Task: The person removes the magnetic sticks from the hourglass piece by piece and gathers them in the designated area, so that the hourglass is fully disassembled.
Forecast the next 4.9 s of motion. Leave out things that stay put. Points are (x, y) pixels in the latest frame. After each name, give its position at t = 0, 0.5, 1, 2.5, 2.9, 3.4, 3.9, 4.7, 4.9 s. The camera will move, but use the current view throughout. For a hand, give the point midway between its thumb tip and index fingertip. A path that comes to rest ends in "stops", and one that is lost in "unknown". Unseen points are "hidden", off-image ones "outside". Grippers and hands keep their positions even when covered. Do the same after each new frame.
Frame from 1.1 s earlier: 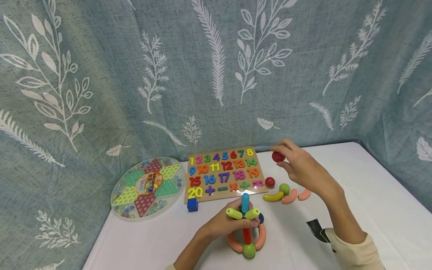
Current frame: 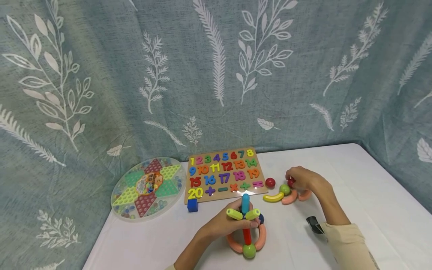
lime green magnetic stick: (252, 214) (252, 214) (252, 214) (254, 216) (269, 193) (305, 167) (318, 188) (315, 190) (315, 190)
left hand: (246, 215) (245, 215) (245, 216) (242, 225) stops
right hand: (280, 183) (278, 181) (265, 186) (245, 218) (257, 197) (289, 168) (304, 185) stops

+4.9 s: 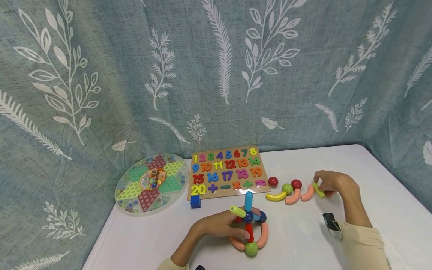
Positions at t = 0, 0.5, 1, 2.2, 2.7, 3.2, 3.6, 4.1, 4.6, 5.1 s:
light blue magnetic stick: (248, 202) (248, 202) (248, 202) (255, 191) (271, 175) (284, 167) (300, 168) (317, 173) (320, 181) (324, 189)
right hand: (307, 186) (282, 180) (245, 202) (245, 196) (261, 178) (273, 170) (288, 170) (306, 174) unknown

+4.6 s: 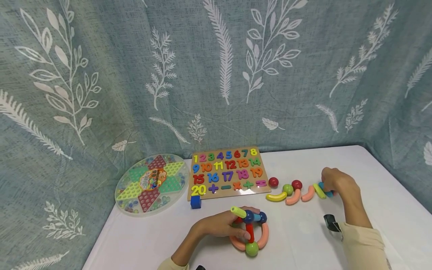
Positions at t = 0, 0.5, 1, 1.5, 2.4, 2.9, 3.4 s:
light blue magnetic stick: (321, 182) (324, 190) stops
lime green magnetic stick: (238, 212) (238, 212) (238, 212) (238, 212) (238, 212) (238, 209) (248, 182)

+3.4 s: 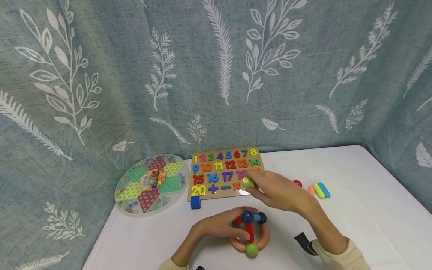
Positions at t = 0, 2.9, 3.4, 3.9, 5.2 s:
lime green magnetic stick: (248, 182) hidden hidden (328, 190) (328, 190)

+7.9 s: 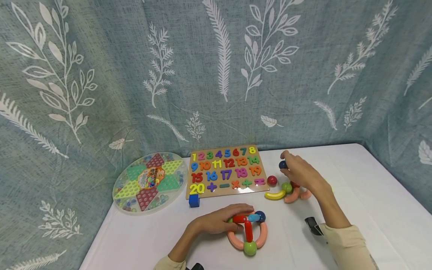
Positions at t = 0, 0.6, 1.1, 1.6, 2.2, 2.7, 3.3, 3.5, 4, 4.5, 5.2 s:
dark blue magnetic ball: (283, 165) (282, 176) stops
light blue magnetic stick: (254, 218) (254, 218) (254, 218) (254, 218) (254, 218) (253, 218) (252, 210) (252, 208) (253, 207) (255, 201) (275, 173)
right hand: (270, 164) (267, 178) (267, 177) (267, 171) (256, 188) (246, 222) (243, 213) (245, 210) (246, 208) (246, 202) (264, 177)

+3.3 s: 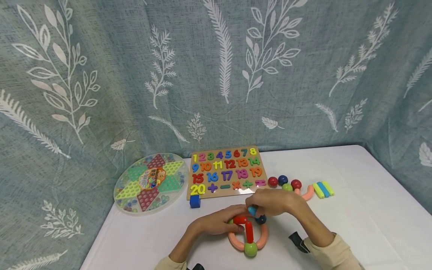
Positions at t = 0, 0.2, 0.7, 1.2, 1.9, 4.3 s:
light blue magnetic stick: (252, 211) (253, 209) (254, 208) (256, 202) (276, 175) (332, 188)
right hand: (244, 214) (246, 211) (247, 209) (246, 203) (265, 178) unknown

